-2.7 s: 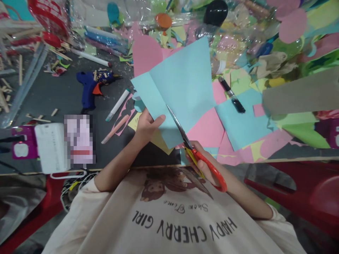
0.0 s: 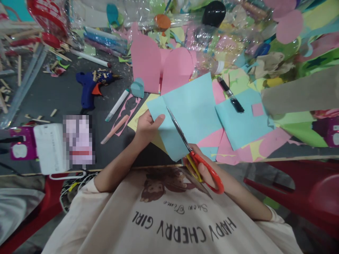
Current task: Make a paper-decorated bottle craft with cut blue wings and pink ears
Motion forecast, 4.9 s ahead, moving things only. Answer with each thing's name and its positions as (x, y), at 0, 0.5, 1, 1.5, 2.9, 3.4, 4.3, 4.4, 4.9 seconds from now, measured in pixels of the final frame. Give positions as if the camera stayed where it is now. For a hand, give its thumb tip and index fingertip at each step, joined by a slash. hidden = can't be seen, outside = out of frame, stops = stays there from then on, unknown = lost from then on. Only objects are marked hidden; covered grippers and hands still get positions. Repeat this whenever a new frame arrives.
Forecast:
scissors with red and yellow handles: (190, 150) (189, 150) (188, 151) (187, 149) (228, 126) (225, 119) stops
large light blue paper sheet: (193, 109) (195, 111) (195, 113) (197, 120) (200, 116) stops
light blue paper strip: (167, 130) (169, 131) (167, 131) (169, 135) (162, 132) (164, 132) (196, 90) (194, 100) (196, 100)
left hand: (165, 115)/(161, 113) (166, 117)/(164, 112) (164, 112)/(159, 107) (167, 115)/(156, 124) (161, 107)/(152, 120) (162, 109)/(154, 119) (176, 115)/(169, 115) (173, 117)/(167, 118) (165, 108)/(162, 113)
right hand: (196, 165)/(181, 155) (194, 162)/(179, 153) (189, 162)/(178, 151) (192, 163)/(178, 153) (228, 140)/(226, 128) (233, 125)/(225, 115) (191, 97)/(196, 110) (188, 99)/(189, 116) (180, 101)/(180, 119)

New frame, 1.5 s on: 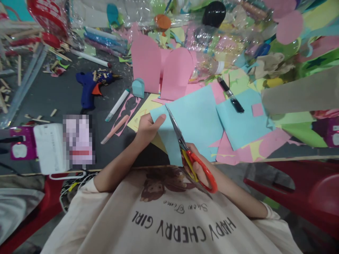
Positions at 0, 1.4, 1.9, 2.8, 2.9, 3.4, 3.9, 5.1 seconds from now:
scissors with red and yellow handles: (187, 150) (228, 126) (225, 119) stops
light blue paper strip: (169, 135) (162, 132) (164, 132) (197, 90) (194, 100) (197, 100) (200, 108) (189, 110)
left hand: (168, 115)/(156, 125) (162, 107)/(152, 120) (162, 109)/(154, 119) (176, 115)/(169, 115) (174, 117)/(167, 118) (166, 108)/(162, 113) (178, 117)/(166, 114) (166, 109)/(166, 104)
right hand: (192, 163)/(178, 153) (228, 140)/(226, 128) (233, 125)/(225, 115) (192, 97)/(196, 110) (189, 100)/(189, 116) (180, 101)/(180, 119) (169, 115)/(173, 124) (175, 107)/(180, 126)

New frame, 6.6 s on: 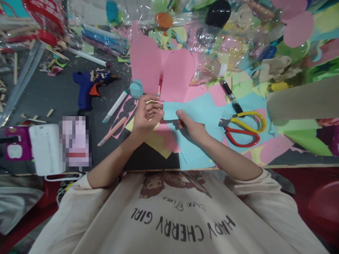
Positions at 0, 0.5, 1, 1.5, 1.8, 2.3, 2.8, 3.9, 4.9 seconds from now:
light blue paper strip: (190, 111) (190, 110) (190, 110) (191, 110) (191, 110) (189, 111) (189, 112) (190, 110) (193, 103)
left hand: (166, 112)/(159, 103) (164, 113)/(166, 112) (164, 112)/(167, 105) (166, 112)/(168, 113) (166, 113)/(168, 113) (163, 113)/(165, 112) (162, 111)/(165, 112) (165, 115)/(170, 114) (168, 116)/(168, 96)

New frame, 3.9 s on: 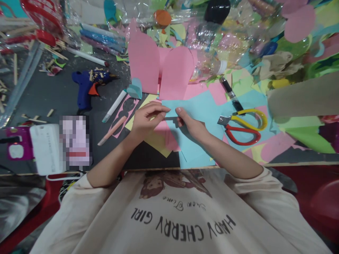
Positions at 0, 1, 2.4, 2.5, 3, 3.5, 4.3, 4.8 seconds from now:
scissors with red and yellow handles: (227, 121) (227, 121) (227, 121) (227, 121) (226, 119) (225, 121) (215, 127) (208, 127)
light blue paper strip: (190, 108) (193, 101) (182, 98) (177, 95) (164, 81) (164, 81) (171, 88) (179, 87)
left hand: (165, 113)/(170, 113) (167, 115)/(167, 94) (176, 125)/(178, 119) (174, 122)/(176, 116) (168, 115)/(168, 104) (169, 114)/(168, 104) (166, 121)/(175, 107) (172, 123)/(178, 110)
right hand: (175, 106)/(178, 125) (178, 107)/(178, 123) (184, 100)/(186, 114) (188, 99)/(185, 112) (227, 123)/(222, 119) (238, 129)/(226, 116) (215, 136)/(214, 128) (206, 136)/(205, 127)

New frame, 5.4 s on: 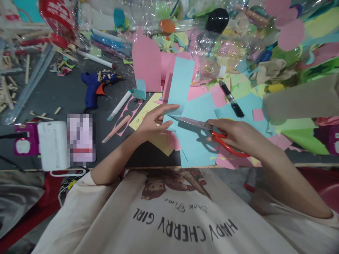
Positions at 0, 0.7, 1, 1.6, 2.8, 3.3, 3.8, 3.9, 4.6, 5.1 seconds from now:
scissors with red and yellow handles: (208, 126) (204, 127) (204, 127) (214, 125) (236, 108) stops
light blue paper strip: (180, 88) (180, 94) (180, 92) (175, 90) (160, 86) (153, 83) (153, 89) (157, 98) (184, 102) (172, 102)
clear plastic bottle wrapped in pink paper: (206, 70) (206, 70) (206, 70) (206, 70) (202, 70) (212, 82) (244, 120) (234, 131) (215, 130) (226, 118)
left hand: (172, 122)/(179, 108) (175, 125)/(182, 109) (175, 124)/(181, 109) (170, 122)/(178, 104) (158, 106)/(157, 102) (149, 102)/(143, 88) (154, 99)/(147, 99) (159, 102)/(154, 102) (173, 118)/(180, 114) (165, 107)/(169, 105)
right hand: (207, 135)/(205, 130) (203, 137)/(204, 131) (203, 137)/(203, 132) (213, 133)/(213, 127) (210, 83)/(213, 66) unknown

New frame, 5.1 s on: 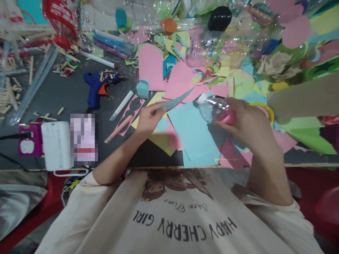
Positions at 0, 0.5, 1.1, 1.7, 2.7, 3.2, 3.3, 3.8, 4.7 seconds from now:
light blue paper strip: (175, 102) (175, 103) (171, 100) (166, 114) (164, 116) (162, 118) stops
clear plastic bottle wrapped in pink paper: (230, 116) (224, 114) (224, 109) (222, 113) (215, 121) (210, 120) stops
left hand: (167, 106)/(172, 105) (168, 110)/(174, 104) (173, 116)/(173, 103) (174, 122)/(178, 107) (168, 122)/(176, 111) (174, 125)/(175, 112) stops
right hand: (215, 120)/(221, 102) (205, 119)/(207, 99) (201, 117)/(193, 101) (200, 121)/(192, 105) (180, 129)/(185, 112) (176, 129)/(181, 109) (175, 129)/(181, 110) (174, 129)/(183, 112) (174, 127)/(179, 106)

